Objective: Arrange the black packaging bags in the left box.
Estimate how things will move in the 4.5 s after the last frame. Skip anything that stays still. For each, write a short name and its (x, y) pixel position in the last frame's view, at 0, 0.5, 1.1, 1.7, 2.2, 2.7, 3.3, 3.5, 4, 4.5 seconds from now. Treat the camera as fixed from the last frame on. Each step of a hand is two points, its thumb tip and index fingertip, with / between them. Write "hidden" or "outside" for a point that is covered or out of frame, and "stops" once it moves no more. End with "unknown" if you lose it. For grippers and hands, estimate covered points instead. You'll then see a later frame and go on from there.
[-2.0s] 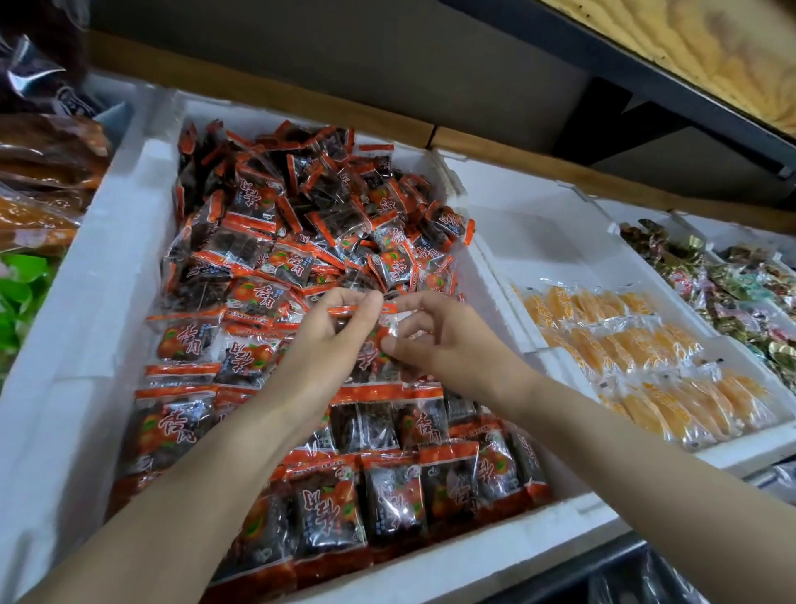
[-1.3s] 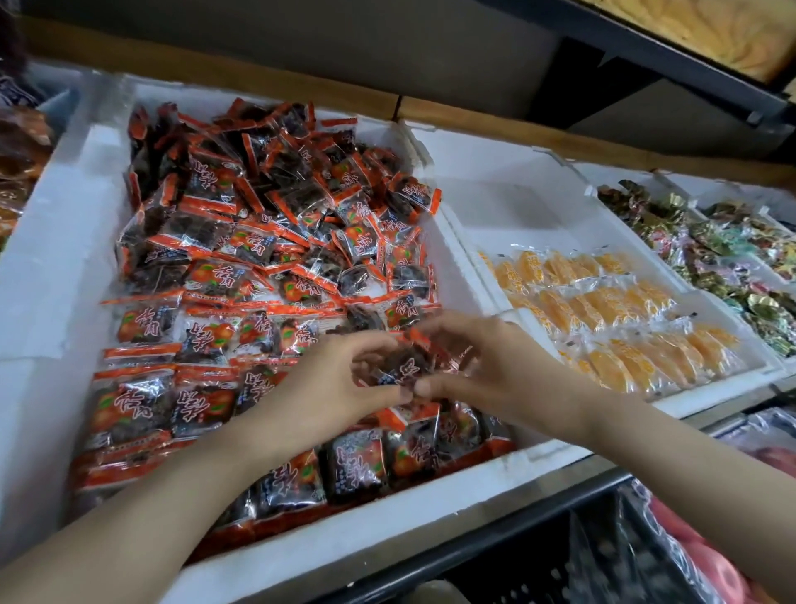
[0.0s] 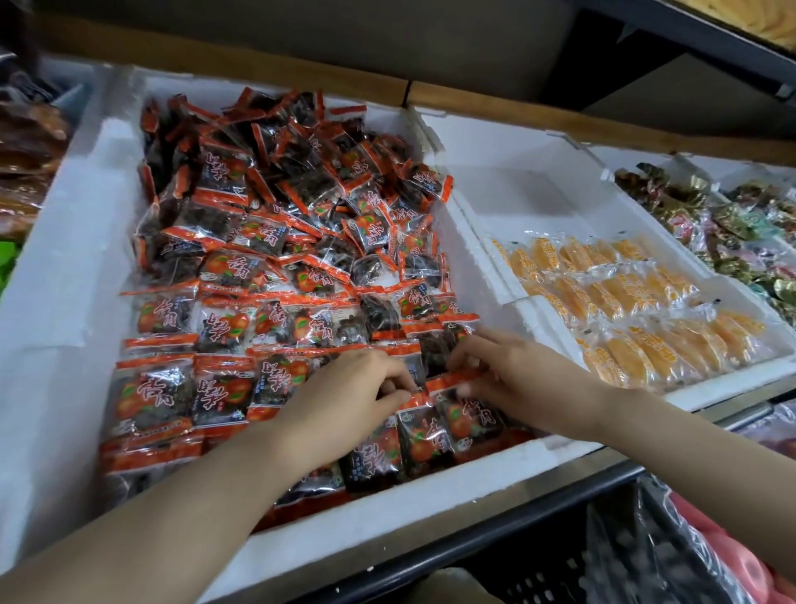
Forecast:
black snack packet with orange edges: hidden hidden (256, 199) (241, 252) (180, 223) (179, 222) (174, 224) (174, 220) (149, 204) (137, 214)
black snack packet with orange edges: hidden hidden (344, 225) (261, 206) (179, 207) (182, 212) (174, 211) (177, 209) (144, 195) (131, 205)
black snack packet with orange edges: hidden hidden hidden hidden (287, 266) (285, 263) (239, 191) (204, 203) (163, 183) (150, 191)
black snack packet with orange edges: hidden hidden hidden hidden hidden hidden hidden hidden (297, 249) (273, 209)
left hand: (414, 387)/(423, 384) (303, 259)/(296, 213) (261, 209)/(258, 193) (238, 176)/(258, 190) (220, 213)/(191, 188) (222, 212)/(192, 186) (212, 204)/(184, 185) (226, 186)/(214, 188) (214, 199)/(178, 178) (202, 188)/(168, 194)
right hand: (456, 393)/(444, 364) (354, 281)/(353, 229) (363, 222)/(346, 209) (268, 184)/(259, 178) (285, 287)/(301, 237) (287, 293)/(292, 245) (260, 180)/(296, 203) (219, 198)/(250, 217) (280, 262)/(317, 226) (266, 204)/(280, 187)

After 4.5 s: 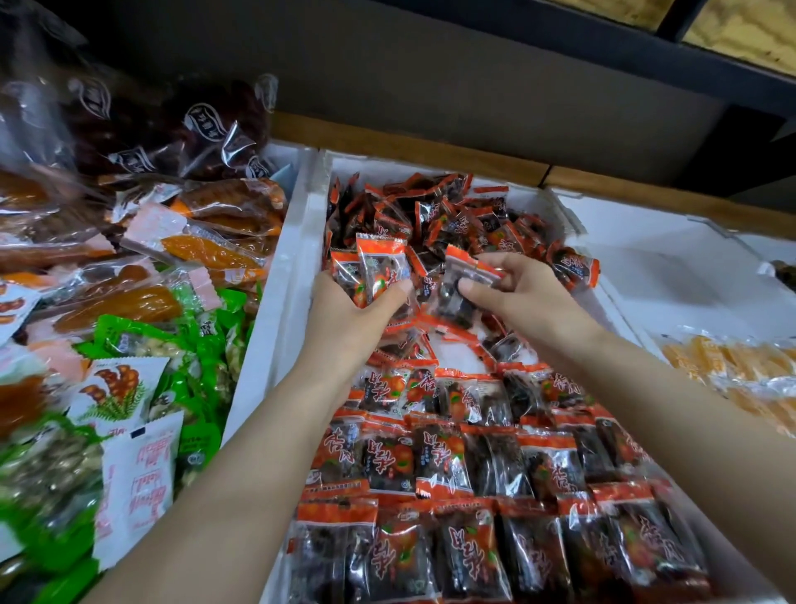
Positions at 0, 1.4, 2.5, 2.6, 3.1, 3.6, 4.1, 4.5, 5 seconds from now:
black snack packet with orange edges: (351, 284) (319, 265) (339, 268) (343, 269) (372, 295) (398, 300) (393, 297) (460, 326) (462, 326)
black snack packet with orange edges: (348, 276) (318, 259) (337, 262) (342, 262) (389, 295) (439, 322) (435, 385) (437, 391) (437, 391)
black snack packet with orange edges: (386, 274) (358, 253) (421, 343) (399, 373) (389, 392) stops
black snack packet with orange edges: (463, 291) (352, 372) (346, 375) stops
left hand: (418, 272)/(367, 266) (386, 254)/(345, 245) (361, 242)/(351, 247) (361, 242)/(349, 244) (381, 245)/(380, 266) (444, 275)/(396, 268) (394, 293)/(382, 267) (460, 330)/(459, 304) (452, 341)/(451, 299)
right hand: (455, 286)/(461, 268) (354, 339)/(365, 331) (420, 346)/(442, 373) (402, 374)/(438, 399) (416, 326)/(420, 314) (435, 316)/(450, 344) (436, 373)/(455, 383) (469, 313)/(458, 316) (473, 399)/(462, 367)

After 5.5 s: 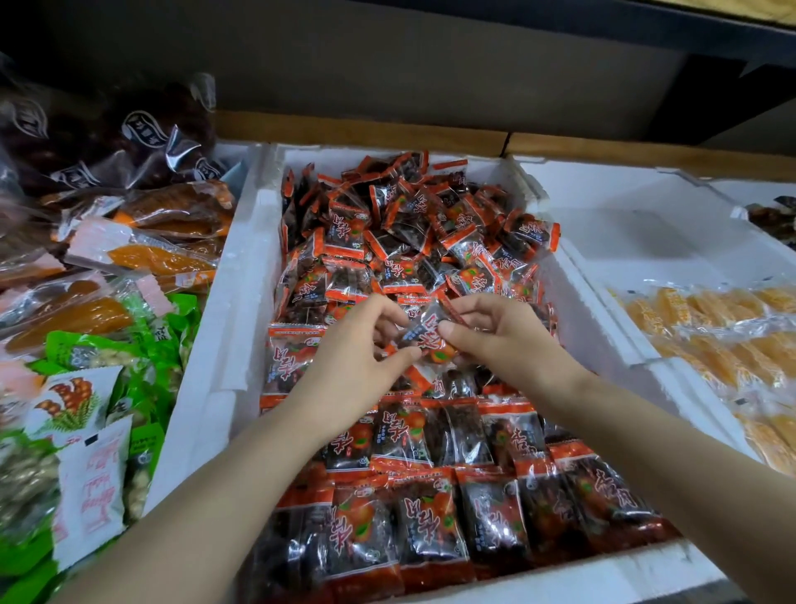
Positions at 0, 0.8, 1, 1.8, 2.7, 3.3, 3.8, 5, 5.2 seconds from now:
black snack packet with orange edges: (429, 330) (439, 371) stops
black snack packet with orange edges: (417, 308) (417, 308) (417, 318) (308, 243) (287, 257) (260, 243) (268, 256) (249, 241) (266, 243)
black snack packet with orange edges: hidden hidden hidden (368, 261) (335, 268) (318, 253) (326, 264) (304, 255) (314, 259)
black snack packet with orange edges: hidden hidden hidden hidden hidden (361, 303) (370, 287) (335, 251) (350, 252)
black snack packet with orange edges: hidden hidden hidden hidden hidden hidden hidden (382, 272) (419, 276)
left hand: (419, 348)/(415, 317) (421, 369)/(440, 329) (420, 372)/(439, 332) (323, 256)/(316, 258) (283, 230)/(328, 238) (327, 255)/(292, 236) (320, 249)/(284, 233) (340, 264)/(293, 237) (353, 266)/(299, 234)
right hand: (444, 321)/(443, 309) (444, 318)/(442, 302) (421, 310)/(440, 293) (364, 269)/(367, 243) (332, 248)/(352, 261) (343, 315)/(359, 313) (367, 267)/(376, 265) (367, 285)/(382, 268) (431, 266)/(437, 265)

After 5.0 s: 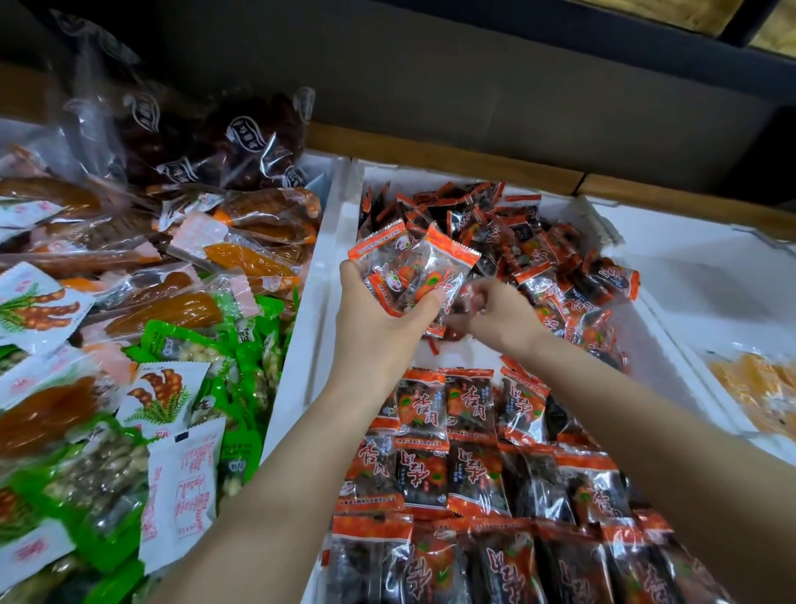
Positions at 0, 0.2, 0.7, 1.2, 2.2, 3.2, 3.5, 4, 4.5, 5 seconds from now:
black snack packet with orange edges: (384, 262) (398, 264) (428, 280) (441, 300) (515, 366) (530, 361) (522, 372) (533, 384) (503, 361) (497, 351)
black snack packet with orange edges: (405, 276) (416, 282) (448, 303) (464, 322) (572, 390) (592, 398) (624, 364) (600, 393) (605, 397) hidden
black snack packet with orange edges: (438, 276) (454, 280) (480, 301) (492, 318) (654, 374) hidden hidden hidden hidden hidden
black snack packet with orange edges: (468, 301) (512, 311) (548, 397) (561, 405) (566, 411) stops
black snack packet with orange edges: hidden hidden hidden hidden hidden hidden hidden hidden (557, 325) (534, 322)
left hand: (444, 291)/(395, 258) (459, 295)/(401, 255) (482, 319)/(433, 268) (506, 337)/(456, 286) (537, 364)/(537, 369) (567, 369)/(548, 363) (539, 377)/(523, 362) (546, 397)/(513, 360) (519, 368)/(487, 343) (513, 361)/(481, 336)
right hand: (446, 312)/(462, 296) (521, 302)/(524, 301) (562, 408)/(569, 396) (580, 381)/(589, 353) (677, 347)/(659, 341) (604, 388)/(587, 404) (642, 340)/(643, 355) (601, 367)/(594, 345) (576, 339)/(583, 303) (544, 326)/(554, 311)

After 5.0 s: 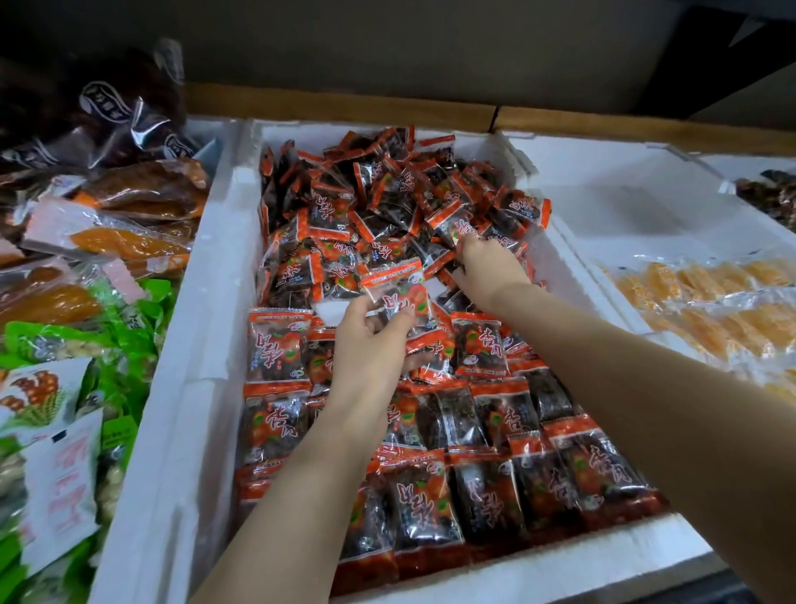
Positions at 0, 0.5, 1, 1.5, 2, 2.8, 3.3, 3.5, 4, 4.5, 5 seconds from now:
black snack packet with orange edges: (397, 296) (391, 310) (370, 300) (378, 301) (411, 314) (462, 343) (474, 358) (481, 374) (459, 382) (507, 425) (519, 466)
black snack packet with orange edges: (450, 264) (420, 320) (386, 316) (393, 318) (425, 336) (457, 360) (468, 377) (511, 376) (581, 405) (584, 463) (584, 465)
black snack packet with orange edges: hidden hidden (455, 297) (450, 244) (481, 338) (622, 355) (662, 462) (683, 461) stops
left hand: (410, 303)/(384, 284) (415, 285)/(419, 295) (412, 306)/(387, 296) (414, 301)/(391, 300) (466, 328)/(450, 322) (531, 360)/(465, 338) (515, 362)/(499, 336) (530, 375)/(533, 360) (517, 361)/(491, 364) (545, 408)/(540, 394) (518, 434)/(532, 427)
right hand: (460, 267)/(470, 251) (403, 373)/(397, 312) (456, 309)/(470, 277) (462, 241)/(474, 236) (493, 358)/(491, 356) (597, 341)/(604, 333) (644, 412)/(590, 382) (602, 391)/(580, 334) (587, 391)/(597, 400) (584, 424)/(553, 404) (574, 412)/(546, 407)

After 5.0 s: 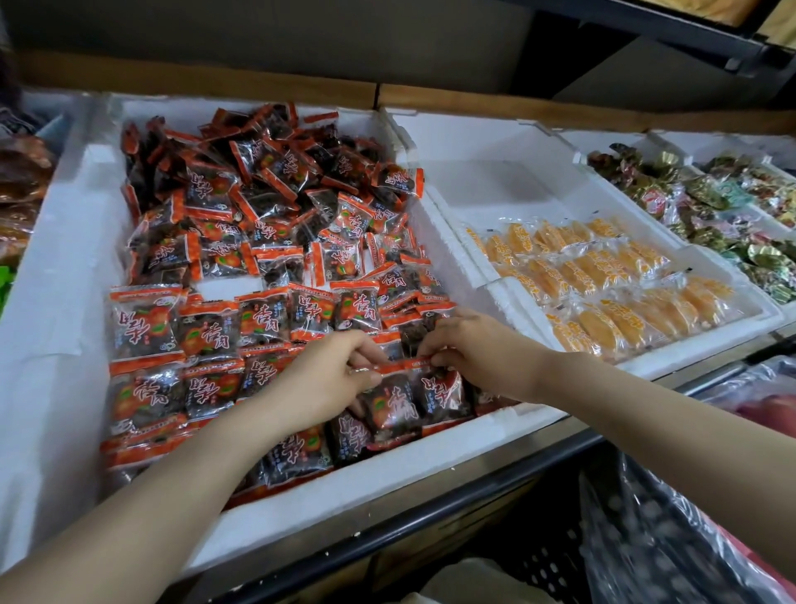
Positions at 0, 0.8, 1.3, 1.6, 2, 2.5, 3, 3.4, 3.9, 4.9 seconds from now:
black snack packet with orange edges: (280, 266) (280, 266) (279, 266) (262, 212) (310, 397) (285, 430) (269, 440) (246, 382) (278, 426) (265, 461)
black snack packet with orange edges: (337, 260) (337, 260) (334, 239) (344, 215) (363, 389) (341, 415) (342, 425) (335, 419) (350, 419) (346, 450)
left hand: (382, 374)/(390, 366) (295, 266)/(271, 236) (296, 282)/(272, 243) (289, 223)/(267, 195) (327, 425)/(328, 390) (301, 453)/(301, 359) (282, 449)/(274, 406) (249, 394)/(235, 370) (256, 392)/(264, 381) (329, 285)/(307, 248)
right hand: (431, 350)/(412, 351) (351, 257)/(335, 218) (332, 250)/(337, 221) (333, 219)/(350, 202) (349, 376)/(358, 366) (324, 374)/(319, 376) (341, 375)/(310, 382) (342, 379)/(312, 383) (361, 374)/(314, 382) (348, 259)/(355, 193)

